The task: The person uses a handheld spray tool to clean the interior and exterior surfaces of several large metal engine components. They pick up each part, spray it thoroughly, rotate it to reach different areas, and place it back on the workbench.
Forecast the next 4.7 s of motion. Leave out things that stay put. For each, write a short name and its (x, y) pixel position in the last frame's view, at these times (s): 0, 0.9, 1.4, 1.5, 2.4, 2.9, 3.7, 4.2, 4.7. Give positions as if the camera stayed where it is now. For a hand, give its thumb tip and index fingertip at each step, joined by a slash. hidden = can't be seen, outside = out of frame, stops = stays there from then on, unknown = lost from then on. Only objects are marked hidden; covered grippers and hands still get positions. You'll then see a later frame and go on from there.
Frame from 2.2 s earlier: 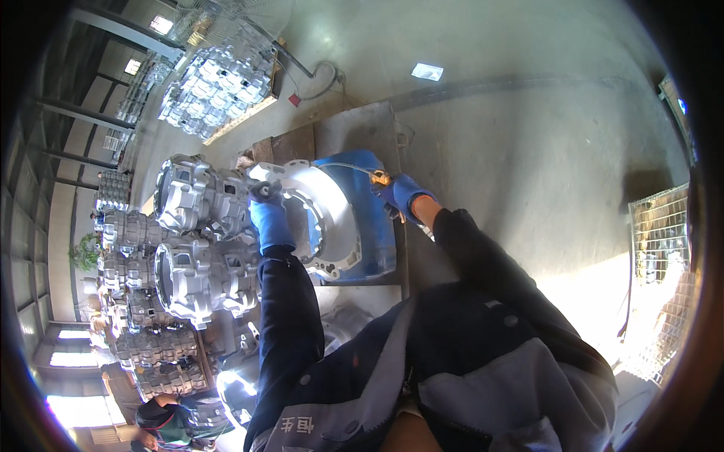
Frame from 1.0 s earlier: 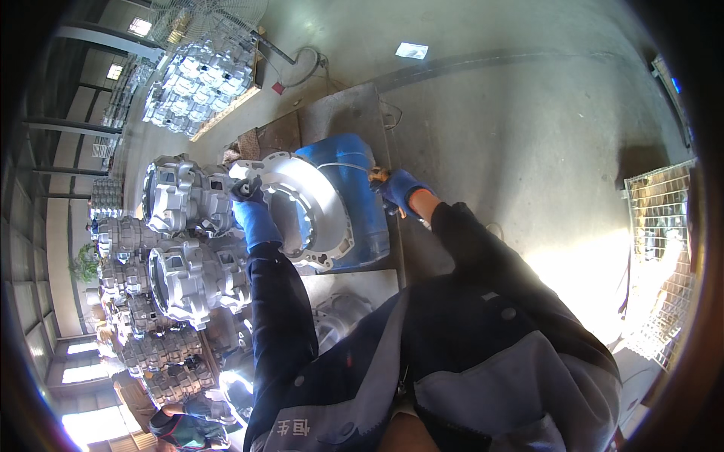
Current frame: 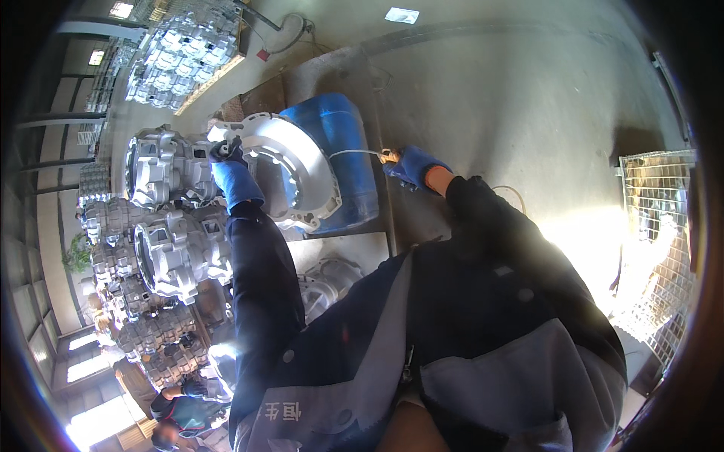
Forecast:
orange air blow gun with long nozzle: (390, 156) (425, 222) (434, 232) (429, 221) (402, 176) (392, 160) (366, 138) (373, 141) (371, 136)
left hand: (235, 140)/(227, 142) (240, 130)/(230, 129) (242, 134)/(230, 133) (242, 132)/(234, 132) (225, 145)/(231, 139) (222, 151)/(232, 145) (234, 151)/(238, 150) stops
right hand: (385, 168)/(398, 174) (432, 246)/(431, 231) (443, 245)/(434, 228) (436, 245)/(426, 228) (406, 203)/(396, 188) (391, 180)/(383, 171) (359, 153)/(364, 155) (367, 158)/(372, 166) (364, 149)/(369, 158)

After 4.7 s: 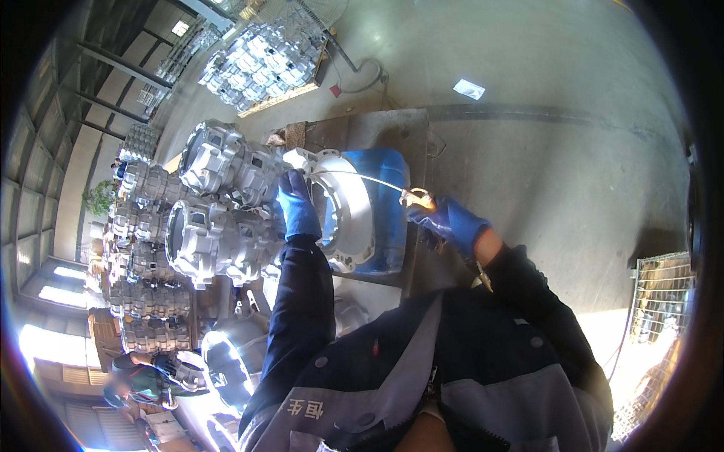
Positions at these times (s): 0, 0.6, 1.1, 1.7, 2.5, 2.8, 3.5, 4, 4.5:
orange air blow gun with long nozzle: (417, 199) (411, 182) (404, 176) (406, 175) (412, 182) (414, 189) (417, 194) (414, 192) (441, 233)
left hand: (292, 174)/(300, 174) (300, 174)/(299, 173) (310, 171)/(298, 173) (309, 172)/(298, 174) (308, 173)/(296, 175) (302, 176)/(291, 177) stops
right hand: (409, 209)/(410, 217) (402, 192)/(404, 201) (395, 181)/(400, 188) (400, 184)/(403, 190) (405, 189)/(407, 195) (408, 194)/(410, 201) (409, 199)/(412, 208) (405, 200)/(410, 208) (436, 242)/(443, 244)

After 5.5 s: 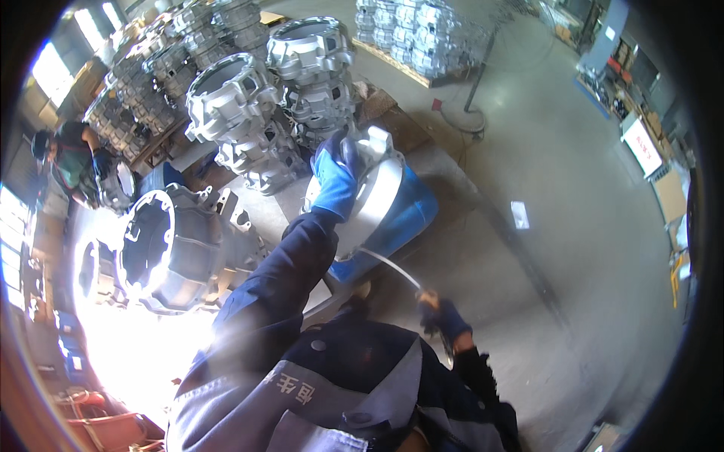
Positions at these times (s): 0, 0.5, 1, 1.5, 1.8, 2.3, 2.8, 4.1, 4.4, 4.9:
orange air blow gun with long nozzle: (428, 299) (498, 263) (450, 224) (421, 219) (407, 223) (409, 210) (436, 170) (481, 113) (534, 211) (542, 294)
aluminium housing with wide flange: (360, 194) (354, 193) (346, 180) (331, 200) (343, 224) (341, 224) (370, 204) (380, 141) (315, 16) (304, 15)
left hand: (350, 143)/(348, 137) (339, 150)/(334, 141) (332, 180)/(327, 152) (312, 233)/(304, 217) (366, 263)/(357, 248) (371, 275)/(366, 260) (383, 270)/(378, 255) (379, 221)/(367, 197) (325, 79)/(328, 72) (299, 18)/(305, 21)
right hand: (422, 303)/(419, 305) (489, 266)/(483, 265) (438, 225)/(442, 216) (409, 221)/(413, 213) (395, 232)/(400, 220) (398, 216)/(401, 209) (420, 175)/(421, 169) (471, 117)/(466, 123) (525, 205)/(522, 208) (542, 278)/(526, 281)

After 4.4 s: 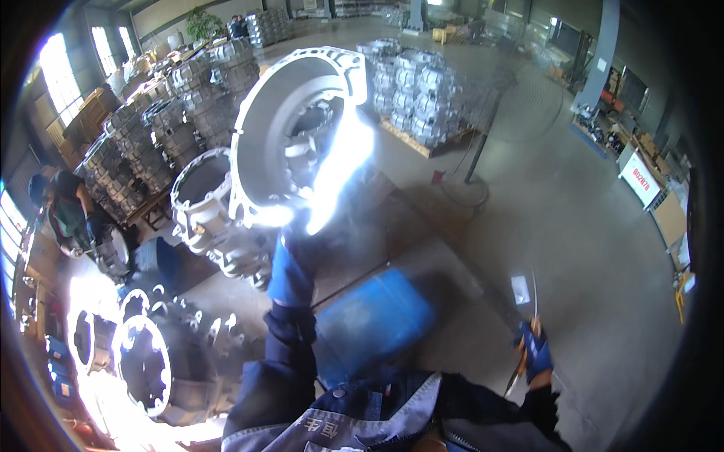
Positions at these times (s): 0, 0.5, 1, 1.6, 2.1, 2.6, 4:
orange air blow gun with long nozzle: (534, 329) (536, 393) (529, 367) (487, 357) (479, 364) (472, 376) (441, 373)
aluminium housing with wide flange: (301, 138) (296, 106) (298, 119) stops
aluminium housing with bolt lugs: (162, 371) (162, 371) (162, 371) (166, 362) (159, 360) (169, 341) (375, 321)
left hand: (313, 230)/(317, 214) (290, 111)/(298, 113) (279, 174)/(275, 171) (177, 357)/(158, 354) (131, 350)/(128, 340) (106, 344)/(93, 307) (379, 300)/(378, 291)
right hand: (525, 325)/(522, 325) (537, 378)/(522, 380) (511, 357)/(505, 360) (485, 352)/(477, 346) (478, 366)/(476, 355) (463, 387)/(468, 369) (430, 381)/(442, 371)

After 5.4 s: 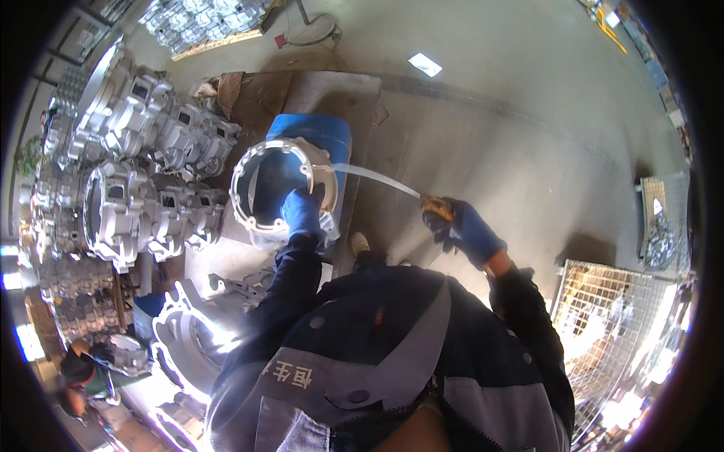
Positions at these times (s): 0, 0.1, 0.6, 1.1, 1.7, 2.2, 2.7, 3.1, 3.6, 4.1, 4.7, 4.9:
orange air blow gun with long nozzle: (436, 207) (437, 200) (408, 215) (420, 225) (397, 205) (405, 227) (408, 222) (411, 216) (374, 191) (417, 236) (408, 233) (414, 229)
left hand: (320, 186)/(307, 194) (316, 171)/(306, 182) (293, 176)/(302, 159) (302, 209)/(291, 216) (298, 207)/(290, 210) (298, 205)/(289, 209) (300, 205)/(291, 211) (305, 185)/(293, 188) (302, 183)/(289, 178) (289, 185)/(285, 186) (287, 185)/(282, 189) (297, 187)/(293, 190)
right hand: (437, 220)/(429, 204) (432, 215)/(428, 207) (406, 223)/(417, 219) (412, 234)/(409, 227) (386, 215)/(384, 212) (398, 234)/(396, 232) (400, 234)/(397, 232) (406, 230)/(409, 222) (378, 206)/(379, 198) (410, 247)/(405, 238) (406, 249)/(401, 244) (413, 243)/(406, 241)

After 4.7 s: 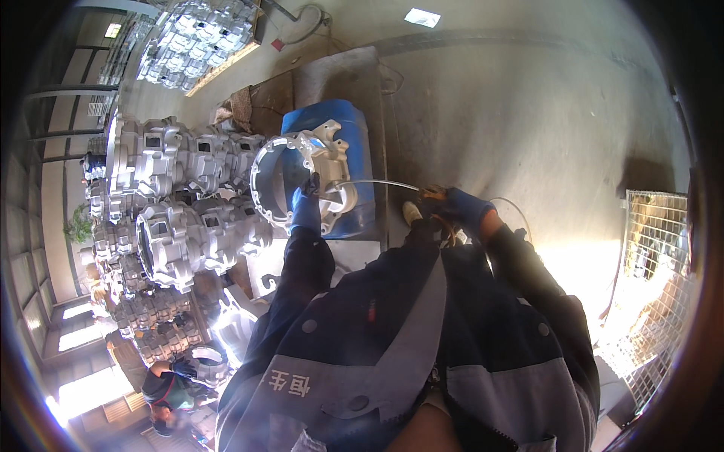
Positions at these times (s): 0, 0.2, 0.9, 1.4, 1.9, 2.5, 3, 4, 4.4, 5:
orange air blow gun with long nozzle: (432, 194) (436, 190) (411, 200) (293, 174) (413, 160) (460, 193) (429, 177) (324, 193) (338, 139) (507, 153)
aluminium housing with bolt lugs: (301, 181) (303, 178) (302, 179) (298, 185) (304, 183) (300, 186) (303, 186) (284, 202) (286, 196) (290, 187)
left hand: (315, 174)/(314, 179) (321, 174)/(321, 178) (274, 230)/(274, 225) (314, 220)/(288, 215) (331, 206)/(317, 205) (324, 179)/(316, 177) (332, 198)/(317, 196) (299, 255)/(300, 251) (289, 189)/(286, 184) (295, 147)/(274, 148)
right hand: (432, 212)/(429, 208) (437, 204)/(431, 203) (408, 213)/(413, 195) (298, 181)/(302, 166) (413, 176)/(415, 165) (454, 206)/(453, 209) (421, 187)/(419, 188) (325, 203)/(327, 184) (339, 153)/(349, 136) (497, 155)/(494, 151)

